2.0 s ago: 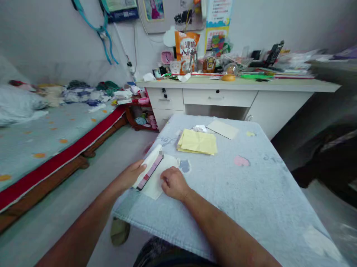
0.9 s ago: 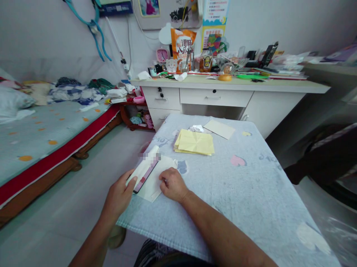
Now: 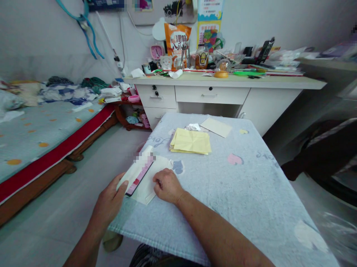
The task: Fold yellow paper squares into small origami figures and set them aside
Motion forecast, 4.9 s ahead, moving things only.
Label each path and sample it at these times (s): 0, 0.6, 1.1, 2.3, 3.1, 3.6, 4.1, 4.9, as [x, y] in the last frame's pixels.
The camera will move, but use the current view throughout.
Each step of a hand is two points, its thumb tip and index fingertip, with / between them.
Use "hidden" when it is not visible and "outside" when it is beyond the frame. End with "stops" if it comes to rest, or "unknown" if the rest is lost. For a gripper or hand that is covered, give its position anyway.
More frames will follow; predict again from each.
white folded paper sheet: [142, 174] [146, 173] [151, 175] [148, 175] stops
yellow paper sheet: [192, 141] [192, 141] [192, 141] [192, 141] [192, 140] [193, 140] [199, 175] [200, 172]
left hand: [127, 181]/[128, 173] [134, 188]/[136, 177] [143, 194]/[150, 182] [163, 195]/[170, 187] [191, 172]/[195, 173] [190, 169]/[191, 167] [189, 171]/[186, 157] [192, 177]/[191, 165]
right hand: [157, 186]/[153, 184] [158, 183]/[152, 172] [162, 179]/[159, 167] [174, 164]/[171, 156] [189, 151]/[192, 149] [196, 148]/[194, 149] [208, 173]/[209, 173] unknown

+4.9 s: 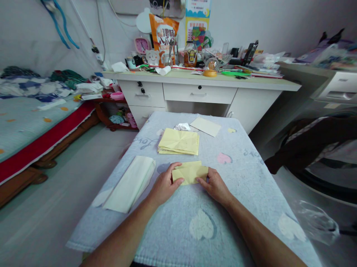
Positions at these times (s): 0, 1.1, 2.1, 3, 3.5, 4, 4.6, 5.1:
left hand: [182, 179]/[181, 166] [181, 186]/[180, 182] [178, 176]/[173, 182] [179, 177]/[188, 171] [184, 178]/[188, 170] [185, 180]/[190, 171] [179, 180]/[184, 169] [177, 184]/[182, 169]

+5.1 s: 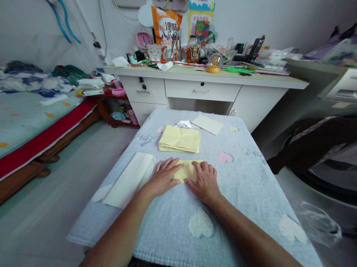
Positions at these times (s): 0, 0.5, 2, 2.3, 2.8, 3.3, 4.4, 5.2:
left hand: [177, 181]/[183, 166] [171, 182]/[180, 166] [181, 182]/[191, 179] [184, 184]/[189, 176] [182, 182]/[188, 177] [184, 176]/[188, 177] [179, 173]/[175, 153] [177, 170]/[182, 170]
right hand: [187, 179]/[193, 164] [210, 176]/[212, 155] [193, 183]/[191, 175] [193, 182]/[191, 174] [192, 182]/[190, 173] [193, 180]/[191, 174] [193, 186]/[189, 184] [196, 188]/[195, 187]

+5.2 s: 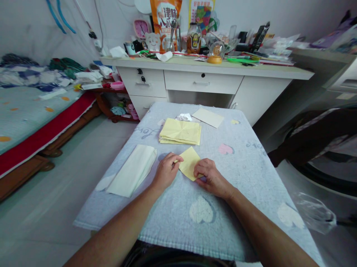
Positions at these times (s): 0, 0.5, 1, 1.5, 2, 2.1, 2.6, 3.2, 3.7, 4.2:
left hand: [178, 162]/[183, 162] [180, 167]/[183, 168] [182, 171]/[184, 170] [184, 173]/[184, 172] [184, 171]/[182, 172] [183, 171]/[183, 171] [183, 172]/[192, 167] [186, 171]/[193, 168] [185, 172]/[192, 168] [184, 172]/[182, 148]
right hand: [197, 179]/[196, 178] [196, 179]/[194, 177] [195, 176]/[193, 174] [196, 169]/[198, 172] [196, 169]/[200, 172] [196, 169]/[200, 172] [196, 169]/[200, 170] [190, 169]/[199, 161] [202, 171]/[206, 149] [196, 171]/[198, 158]

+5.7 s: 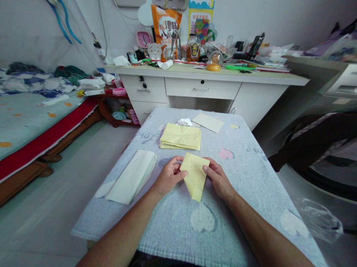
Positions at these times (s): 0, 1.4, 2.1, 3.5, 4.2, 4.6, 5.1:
yellow paper sheet: [195, 174] [191, 184] [189, 186] [191, 168] [188, 167] stops
left hand: [189, 173]/[186, 163] [186, 176]/[191, 172] [187, 175]/[190, 168] [193, 192]/[193, 179] [188, 180]/[186, 182] [185, 175]/[182, 180] [184, 175]/[180, 181]
right hand: [203, 167]/[198, 162] [197, 172]/[198, 170] [198, 173]/[197, 174] [198, 176]/[194, 173] [195, 180]/[194, 176] [193, 175]/[193, 175] [193, 175]/[194, 175]

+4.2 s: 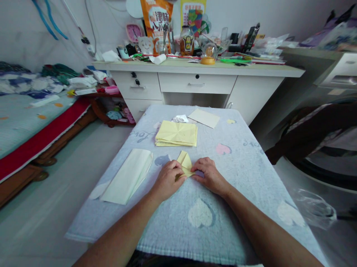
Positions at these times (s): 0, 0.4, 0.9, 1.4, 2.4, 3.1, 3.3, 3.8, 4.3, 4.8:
left hand: [185, 177]/[183, 179] [182, 172]/[179, 177] [181, 172]/[177, 179] [181, 172]/[177, 178] [181, 171]/[184, 167] [184, 174]/[185, 169] [185, 174]/[186, 170] [179, 178]/[184, 168] [174, 180]/[184, 169] [181, 178]/[179, 152]
right hand: [192, 177]/[191, 172] [191, 172]/[191, 172] [191, 171]/[192, 172] [191, 171]/[191, 170] [193, 170]/[192, 170] [188, 173]/[192, 169] [188, 170]/[192, 169] [190, 172]/[194, 166] [196, 170]/[195, 165] [191, 170]/[193, 169]

